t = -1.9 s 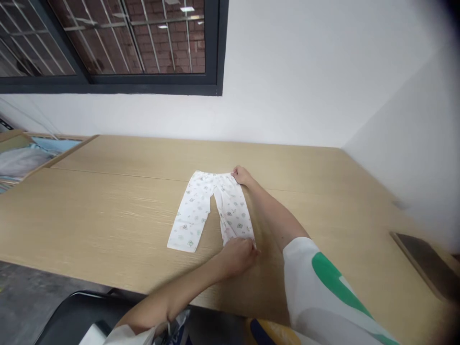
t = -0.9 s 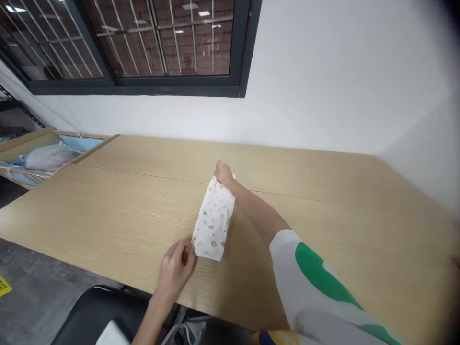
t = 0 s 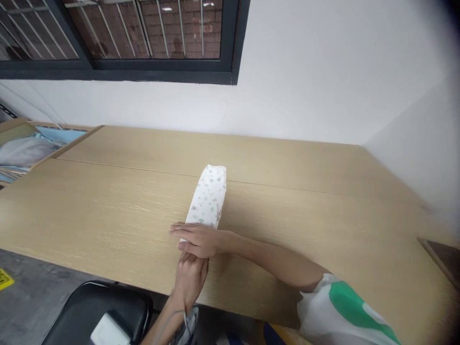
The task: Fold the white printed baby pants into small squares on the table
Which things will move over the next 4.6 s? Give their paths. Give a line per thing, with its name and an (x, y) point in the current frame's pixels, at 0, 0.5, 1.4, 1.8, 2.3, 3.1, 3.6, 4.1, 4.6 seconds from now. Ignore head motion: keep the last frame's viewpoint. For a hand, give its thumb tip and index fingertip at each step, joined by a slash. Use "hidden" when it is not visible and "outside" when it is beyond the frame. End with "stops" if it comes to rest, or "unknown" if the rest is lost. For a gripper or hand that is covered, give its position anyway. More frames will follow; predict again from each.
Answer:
white printed baby pants: (207, 203) (207, 203) (214, 211) (216, 213) (220, 219) (222, 210) stops
left hand: (202, 254)/(207, 256) (205, 257)/(213, 248) (221, 263)/(231, 252) (203, 258)/(209, 250) (208, 256)/(212, 255) (210, 186)/(212, 186) (236, 242)/(228, 222) (243, 254)/(231, 228) (241, 252)/(232, 225)
right hand: (178, 247)/(167, 236) (201, 212)/(195, 198) (214, 178)/(209, 167) (222, 254)/(219, 246) (230, 258)/(225, 259) (227, 186)/(223, 183) (211, 219)/(200, 206) (212, 223)/(202, 212) (215, 202)/(206, 190)

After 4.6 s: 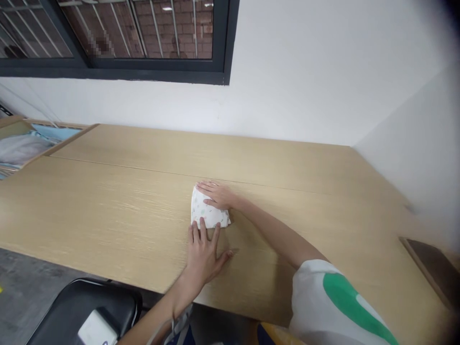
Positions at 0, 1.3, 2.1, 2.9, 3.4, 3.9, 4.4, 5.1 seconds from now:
white printed baby pants: (208, 209) (207, 195) (209, 188) (208, 191) (210, 192) (214, 192) (216, 197) (214, 196)
left hand: (227, 250)/(219, 223) (193, 195)/(192, 198) (206, 194)/(207, 183) (209, 205)/(200, 185) (208, 203)/(204, 186) (204, 193)/(203, 190) (209, 203)/(204, 195) (225, 226)/(227, 206)
right hand: (204, 201)/(196, 188) (218, 189)/(219, 194) (205, 192)/(201, 181) (210, 195)/(214, 179) (214, 199)/(211, 182) (219, 181)/(225, 172) (223, 182)/(224, 172) (213, 196)/(206, 190)

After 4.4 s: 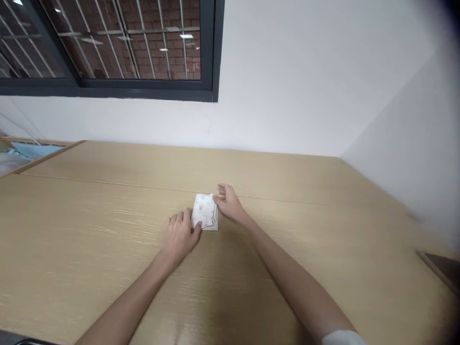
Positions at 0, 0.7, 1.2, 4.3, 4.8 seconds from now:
white printed baby pants: (206, 212) (204, 211) (205, 210) (168, 306) (203, 261)
left hand: (199, 221)/(193, 212) (218, 248)/(220, 223) (214, 235)/(211, 215) (84, 236)/(87, 230) (174, 196)/(177, 198)
right hand: (214, 195)/(216, 184) (204, 212)/(195, 205) (215, 197)/(213, 186) (229, 234)/(217, 226) (235, 196)/(230, 197)

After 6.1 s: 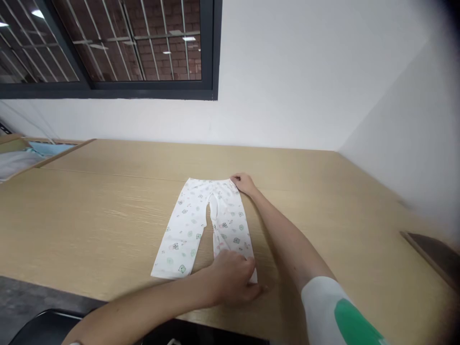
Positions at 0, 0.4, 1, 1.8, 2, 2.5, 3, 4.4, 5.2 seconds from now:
white printed baby pants: (207, 223) (206, 222) (195, 228) (184, 230) (178, 227) (177, 220) (177, 220) (197, 243) (202, 228)
left hand: (265, 289)/(247, 274) (256, 275)/(250, 277) (214, 267)/(216, 261) (152, 270)/(161, 265) (160, 277)/(171, 263) (174, 296)/(184, 285) (173, 293)/(186, 270) (187, 328)/(196, 307) (189, 202)/(189, 206)
right hand: (231, 179)/(229, 180) (230, 180)/(230, 179) (216, 170)/(218, 165) (186, 174)/(184, 171) (160, 184)/(158, 181) (154, 283)/(144, 257) (182, 211)/(177, 199) (211, 344)/(208, 305) (215, 202)/(207, 202)

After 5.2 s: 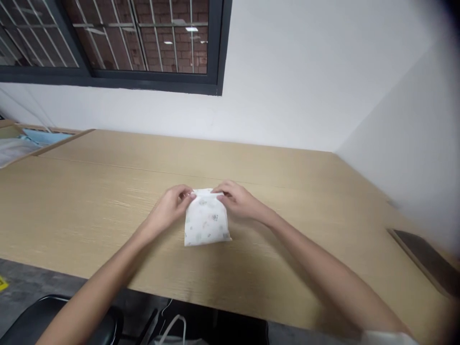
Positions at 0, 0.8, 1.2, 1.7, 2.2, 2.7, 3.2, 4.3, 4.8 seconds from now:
white printed baby pants: (207, 218) (204, 211) (204, 211) (204, 211) (204, 211) (205, 203) (205, 196) stops
left hand: (195, 194)/(194, 198) (214, 254)/(218, 236) (217, 256)/(210, 234) (214, 255)/(213, 231) (193, 238)/(198, 232) (194, 220)/(194, 217) (193, 195)/(188, 200) (205, 210)/(204, 189) (207, 213)/(197, 189)
right hand: (219, 195)/(211, 195) (186, 246)/(169, 231) (193, 232)/(182, 220) (198, 201)/(191, 189) (212, 216)/(208, 212) (221, 214)/(217, 217) (216, 189)/(220, 195) (199, 203)/(200, 187) (204, 205)/(205, 188)

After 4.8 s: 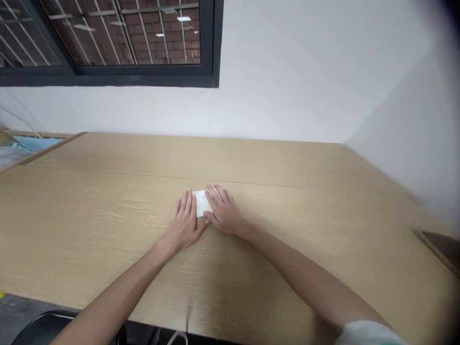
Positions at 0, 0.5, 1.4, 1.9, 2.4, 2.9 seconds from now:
left hand: (207, 221)/(196, 195) (208, 219)/(195, 193) (203, 215)/(200, 205) (224, 242)/(223, 221) (224, 243)/(222, 216) (206, 213)/(202, 207)
right hand: (204, 212)/(204, 193) (217, 211)/(208, 191) (217, 188)/(224, 181) (202, 218)/(190, 209) (210, 204)/(202, 192) (217, 195)/(216, 178)

